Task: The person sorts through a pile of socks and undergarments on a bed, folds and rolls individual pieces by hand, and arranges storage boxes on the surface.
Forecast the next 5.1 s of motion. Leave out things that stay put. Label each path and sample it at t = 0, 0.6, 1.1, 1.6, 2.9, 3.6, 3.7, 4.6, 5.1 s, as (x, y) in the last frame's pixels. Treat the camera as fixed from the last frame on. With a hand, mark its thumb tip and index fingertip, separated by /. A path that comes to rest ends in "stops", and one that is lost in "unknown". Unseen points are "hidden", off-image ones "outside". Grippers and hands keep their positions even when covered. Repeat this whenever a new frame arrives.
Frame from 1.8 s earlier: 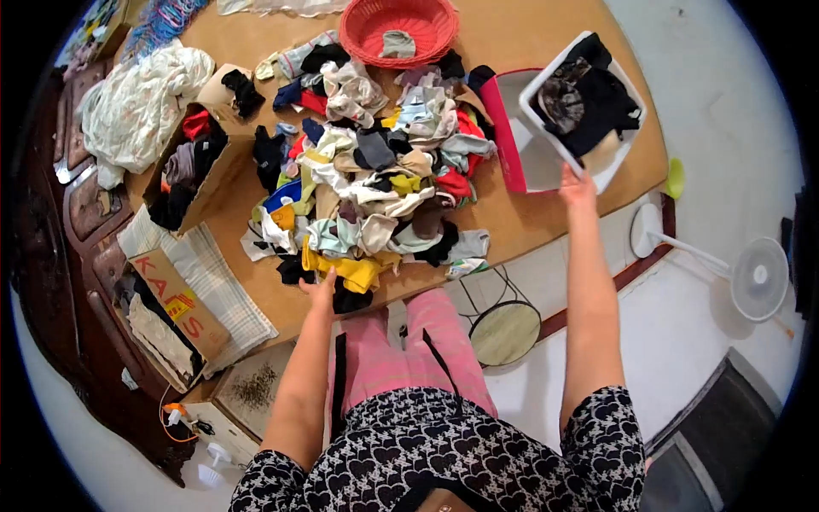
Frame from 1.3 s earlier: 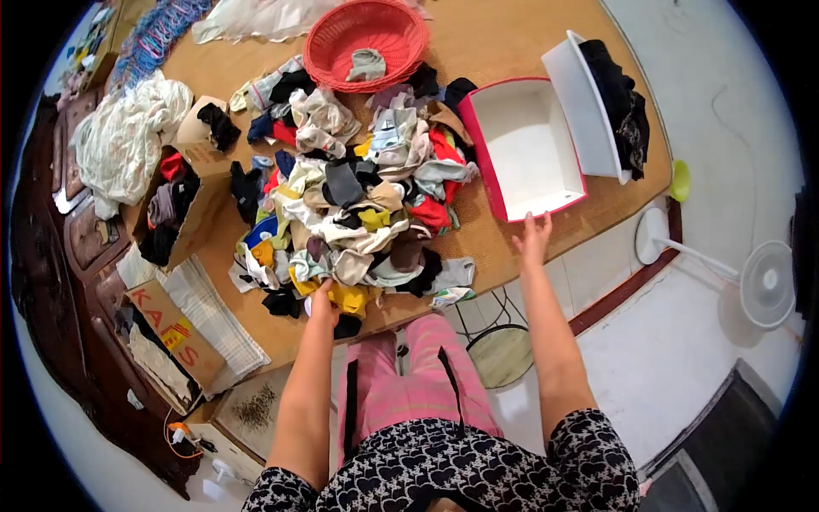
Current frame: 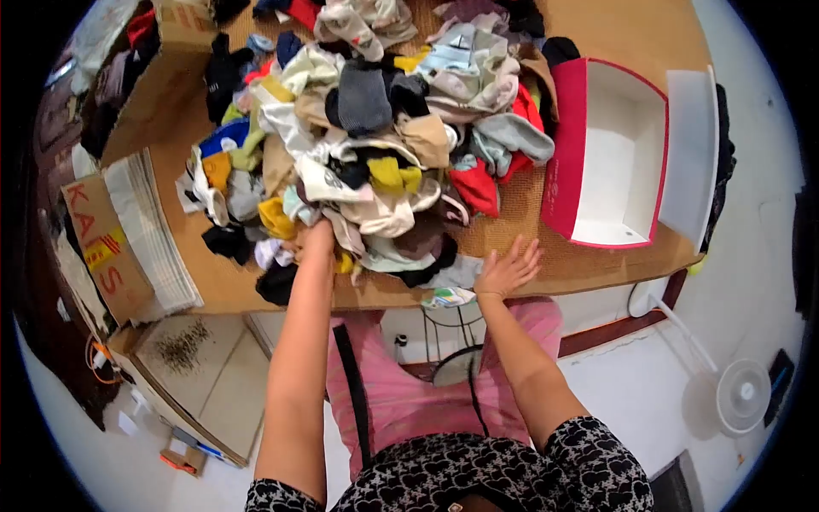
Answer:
white plastic bin of dark garments: (695, 156) (695, 156) (695, 156) (700, 163) (651, 265) (616, 224) stops
pink shoebox with white interior: (607, 154) (607, 154) (607, 154) (607, 154) (653, 107) (647, 55) stops
cream sock with pink trim and cartoon print: (328, 182) (328, 182) (328, 182) (328, 182) (328, 182) (328, 182) (328, 182) (402, 373) (467, 434)
left hand: (319, 210)/(304, 216) (324, 207)/(286, 233) (332, 198)/(287, 226) (351, 242)/(299, 239) (641, 221)/(641, 194) (394, 309)/(400, 299) (390, 317)/(393, 307) (387, 346)/(387, 338) (444, 355)/(435, 355)
right hand: (493, 250)/(522, 234) (458, 359)/(457, 352) (424, 328)/(426, 319) (675, 263)/(703, 273) (610, 337)/(616, 333) (536, 318)/(557, 312) (492, 335)/(498, 328) (481, 335)/(477, 316) (516, 342)/(482, 316)

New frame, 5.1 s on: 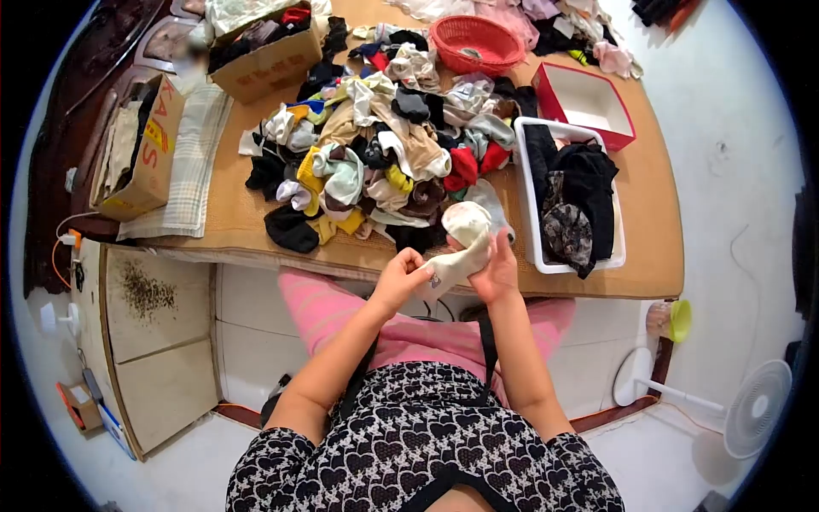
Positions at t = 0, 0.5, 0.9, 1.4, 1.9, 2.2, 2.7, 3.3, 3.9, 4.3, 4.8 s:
mint green sock with purple toe: (340, 173) (340, 168) (374, 193) (487, 241) (486, 250) (483, 235) (448, 262) (456, 253) (448, 251) (484, 310) (465, 259)
mint green sock with purple toe: hidden hidden hidden (405, 219) (416, 240) (416, 230) (415, 245) (426, 247) (405, 244) (437, 224) (441, 255)
left hand: (431, 268)/(422, 269) (365, 208)/(350, 186) (387, 215)/(393, 213) (383, 228)/(389, 215) (384, 199)/(394, 196) (414, 235)/(404, 227) (409, 231)/(421, 223) (419, 237)/(441, 235) (400, 223)/(414, 219) (420, 232)/(436, 228) (456, 271)/(457, 245)
right hand: (499, 229)/(468, 221) (503, 241)/(499, 239) (467, 260)/(454, 258) (498, 247)/(489, 235) (504, 244)/(483, 236) (486, 249)/(474, 232) (463, 259)/(462, 237) (479, 257)/(473, 239) (502, 281)/(502, 265) (508, 287)/(495, 271) (481, 255)/(485, 233)

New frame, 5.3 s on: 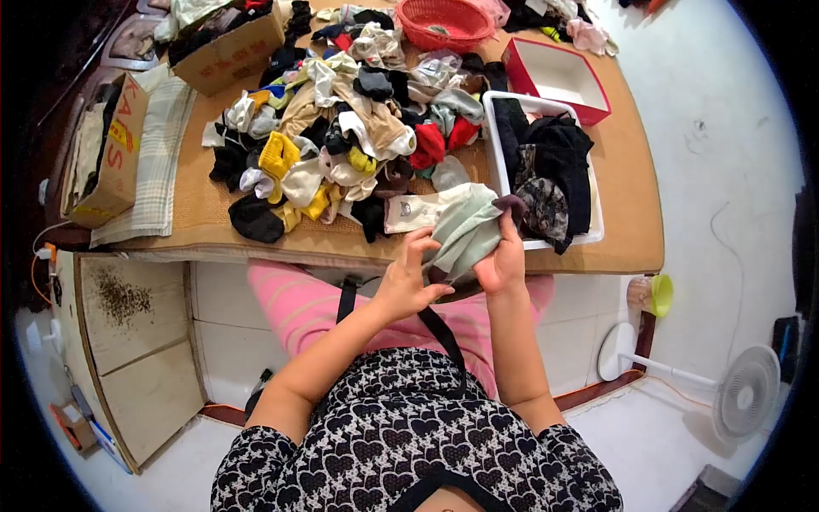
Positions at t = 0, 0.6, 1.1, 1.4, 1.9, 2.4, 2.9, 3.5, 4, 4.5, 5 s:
mint green sock with purple toe: (468, 228) (448, 246) (474, 192) (433, 246) (431, 243) (444, 239) (443, 266) (436, 246) (436, 251) (452, 263) (438, 263)
left hand: (450, 285)/(435, 241) (407, 242)/(402, 257) (410, 230)/(459, 263) (405, 216)/(439, 217) (403, 228)/(441, 238) (438, 247)/(452, 254) (431, 241)/(450, 244) (440, 266)/(441, 245) (435, 258)/(445, 253) (432, 273)/(443, 256) (425, 256)/(433, 240)
right hand: (506, 208)/(485, 194) (501, 217)/(499, 206) (455, 245)/(471, 232) (448, 292)/(447, 286) (445, 286)/(452, 273) (479, 272)/(491, 264) (454, 313)/(451, 306) (452, 278)/(462, 258) (451, 296)/(450, 286) (450, 278)/(473, 241) (451, 285)/(450, 279)

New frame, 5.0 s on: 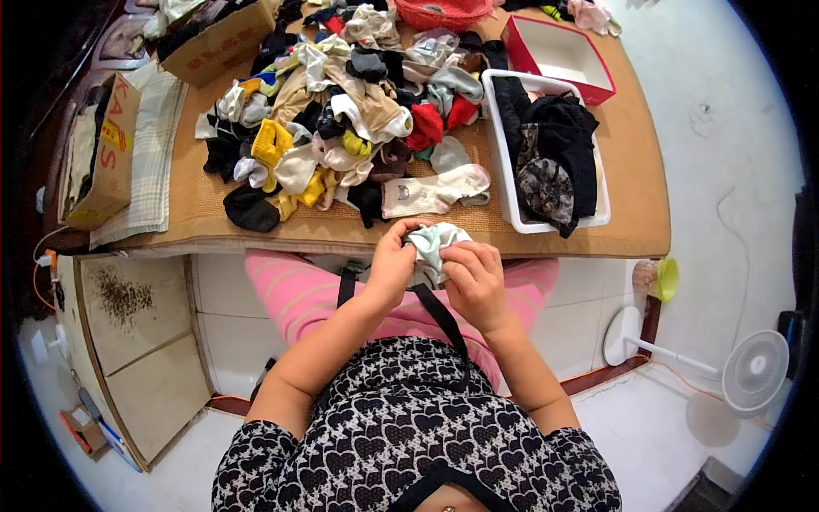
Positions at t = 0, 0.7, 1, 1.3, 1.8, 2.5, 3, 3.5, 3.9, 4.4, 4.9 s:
white plastic bin of dark garments: (548, 152) (548, 152) (548, 152) (548, 152) (548, 152) (548, 152) (548, 152) (548, 152) (548, 152) (550, 155) (595, 181)
mint green sock with purple toe: (436, 250) (431, 248) (442, 229) (458, 236) (450, 265) (420, 273) (428, 238) (441, 230) (443, 213) (409, 213) (373, 201)
left hand: (423, 242)/(432, 225) (424, 241)/(428, 225) (427, 249)/(440, 221) (432, 248)/(441, 238) (432, 259)/(440, 251) (417, 251)/(418, 241) (422, 247)/(429, 235) (445, 256)/(450, 237) (438, 228)/(424, 203) (429, 221)/(421, 205) (391, 204)/(379, 187)
right hand: (451, 272)/(449, 267) (443, 277)/(442, 272) (447, 267)/(451, 249) (450, 255)/(466, 236) (460, 260)/(447, 241) (427, 275)/(427, 259) (429, 244)/(441, 243) (451, 234)/(466, 235) (463, 220)/(470, 224) (518, 220)/(528, 217) (569, 229)/(571, 231)

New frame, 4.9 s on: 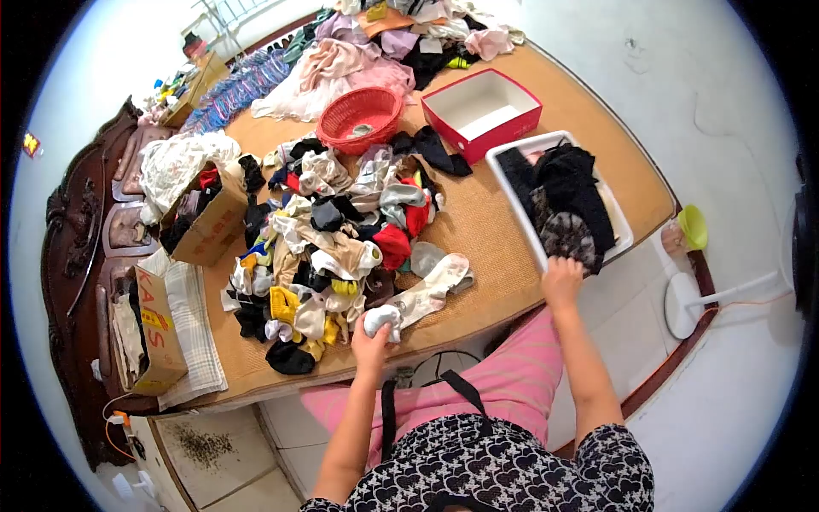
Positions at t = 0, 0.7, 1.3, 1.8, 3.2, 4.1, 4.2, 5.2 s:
white plastic bin of dark garments: (561, 204) (601, 167) stops
pink shoebox with white interior: (481, 113) (482, 109) (516, 212) (519, 226) stops
mint green sock with purple toe: (381, 321) (373, 299) (373, 297) (445, 259) (493, 247) stops
cream sock with pink trim and cartoon print: (310, 317) (310, 317) (310, 317) (310, 317) (310, 317) (310, 317) (312, 314) (354, 347)
white sock: (328, 264) (328, 264) (328, 264) (328, 264) (377, 316) (397, 337) (398, 299) (408, 225)
beige sock: (353, 253) (353, 253) (353, 253) (353, 253) (404, 301) (348, 320) stops
left hand: (387, 324)/(375, 313) (368, 287)/(359, 289) (367, 288)/(359, 287) (444, 269)/(432, 249) (343, 317)/(348, 311) (358, 332)/(357, 326) (323, 322)/(307, 317) (359, 362)/(359, 349)
right hand: (551, 266)/(553, 267) (459, 152)/(463, 131) (558, 264)/(551, 264) (534, 302)/(531, 287) (441, 335)/(430, 319) (403, 331)/(407, 331) (407, 291)/(403, 281) (443, 287)/(439, 287)

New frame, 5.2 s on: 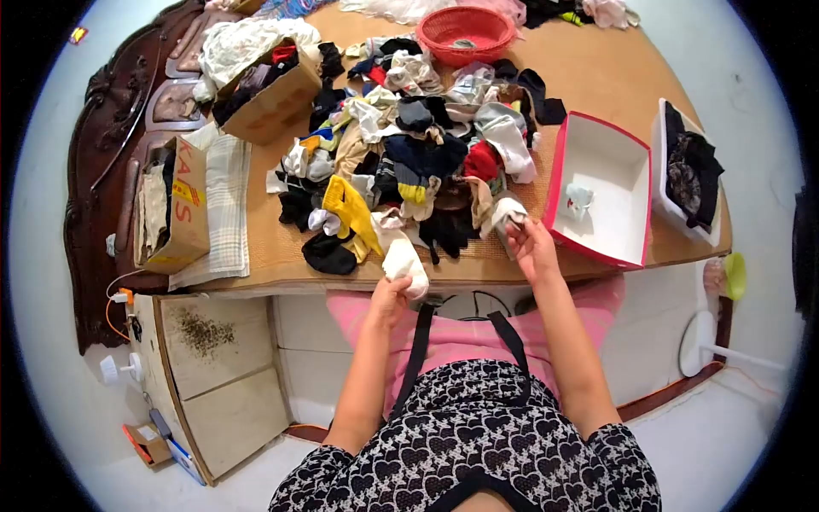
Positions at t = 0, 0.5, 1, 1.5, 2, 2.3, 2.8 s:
cream sock with pink trim and cartoon print: (507, 215) (516, 229) (509, 225) (510, 233) (501, 232) (481, 228) (473, 271)
cream sock with pink trim and cartoon print: (402, 259) (435, 267) (439, 256) (436, 260) (436, 243) (432, 239) (443, 254)
left hand: (409, 276)/(411, 261) (443, 269)/(452, 263) (409, 252)/(417, 245) (418, 263)/(423, 250) (425, 254)/(437, 229) (420, 248)/(441, 231) (453, 264)/(464, 243)
right hand: (524, 222)/(519, 220) (458, 293)/(455, 295) (506, 246)/(510, 237) (525, 225)/(521, 210) (535, 224)/(522, 201) (501, 252)/(489, 215) (489, 263)/(492, 236)

